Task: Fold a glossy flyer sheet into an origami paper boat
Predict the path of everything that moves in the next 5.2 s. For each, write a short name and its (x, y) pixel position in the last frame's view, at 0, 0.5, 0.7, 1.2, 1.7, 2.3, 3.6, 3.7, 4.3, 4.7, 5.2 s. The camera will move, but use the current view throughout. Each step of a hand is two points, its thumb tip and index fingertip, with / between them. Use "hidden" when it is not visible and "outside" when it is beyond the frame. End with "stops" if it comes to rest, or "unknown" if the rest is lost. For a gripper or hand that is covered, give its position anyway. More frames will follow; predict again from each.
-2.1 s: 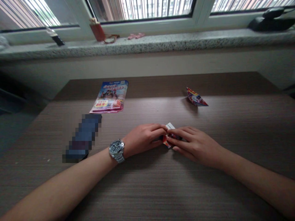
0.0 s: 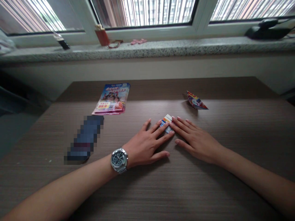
folded glossy flyer sheet: (168, 125) (168, 125) (168, 125) (169, 126) (170, 126) (170, 129) (172, 130) (173, 130) (174, 129) (174, 130) (170, 129)
right hand: (175, 142)/(169, 124) (180, 138)/(177, 119) (181, 140)/(175, 122) (185, 135)/(176, 122) (181, 136)/(174, 120) unknown

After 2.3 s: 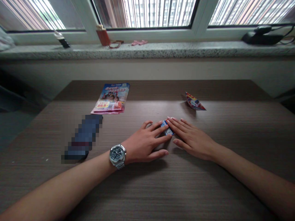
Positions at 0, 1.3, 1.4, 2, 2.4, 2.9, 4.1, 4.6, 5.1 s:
folded glossy flyer sheet: (169, 128) (171, 130) (172, 129) (173, 129) (172, 130) (169, 129) (168, 135) (169, 136) (168, 137)
left hand: (168, 154)/(173, 137) (167, 159)/(177, 140) (167, 158)/(177, 139) (168, 158)/(176, 140) (167, 155)/(174, 140) (165, 145)/(170, 134) (165, 141)/(167, 137) (164, 139)/(162, 135) (163, 133)/(159, 132)

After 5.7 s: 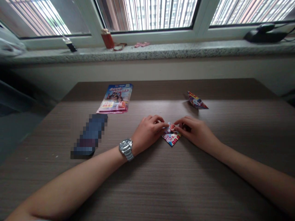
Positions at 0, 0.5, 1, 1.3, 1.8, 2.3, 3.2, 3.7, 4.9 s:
left hand: (167, 130)/(170, 126) (165, 129)/(169, 125) (166, 130)/(169, 125) (166, 130)/(169, 126) (167, 130)/(172, 126) (166, 127)/(168, 125) (166, 125)/(167, 123) (164, 123)/(164, 127) (163, 123)/(163, 127)

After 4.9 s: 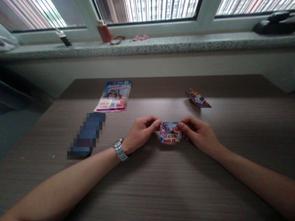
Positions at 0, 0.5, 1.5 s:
left hand: (163, 122)/(163, 127) (166, 126)/(165, 127) (168, 128)/(167, 129)

